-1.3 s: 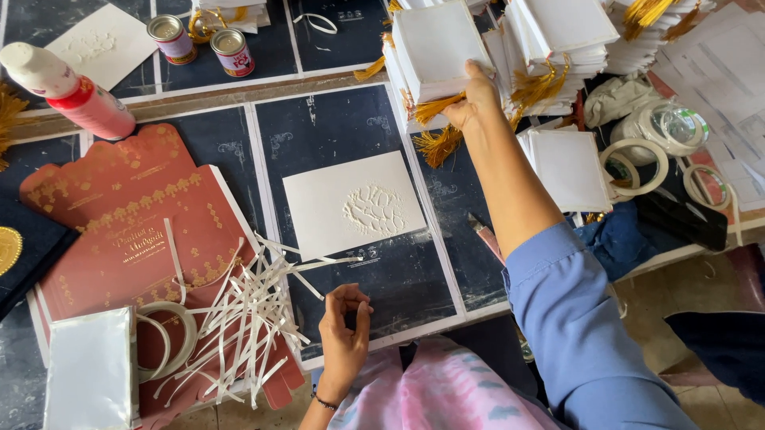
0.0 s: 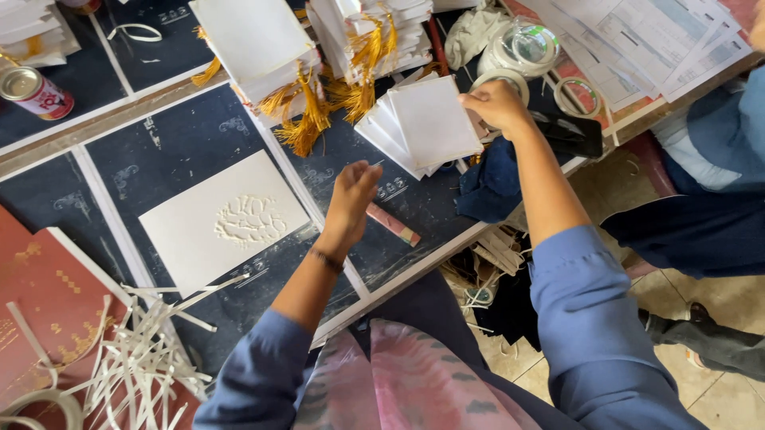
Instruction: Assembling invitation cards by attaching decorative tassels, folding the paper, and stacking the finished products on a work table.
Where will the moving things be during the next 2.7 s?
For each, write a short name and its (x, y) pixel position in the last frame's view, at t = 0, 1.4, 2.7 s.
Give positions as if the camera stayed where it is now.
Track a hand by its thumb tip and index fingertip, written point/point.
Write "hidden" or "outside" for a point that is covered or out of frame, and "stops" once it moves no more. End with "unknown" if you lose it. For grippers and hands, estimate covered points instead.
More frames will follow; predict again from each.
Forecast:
small stack of white cards with gold tassels: (427, 123) (423, 105) (272, 329)
left hand: (378, 166)/(370, 168) (414, 123)/(408, 127) (192, 378)/(227, 330)
right hand: (458, 99)/(467, 99) (448, 89)/(458, 90) (324, 321)/(293, 260)

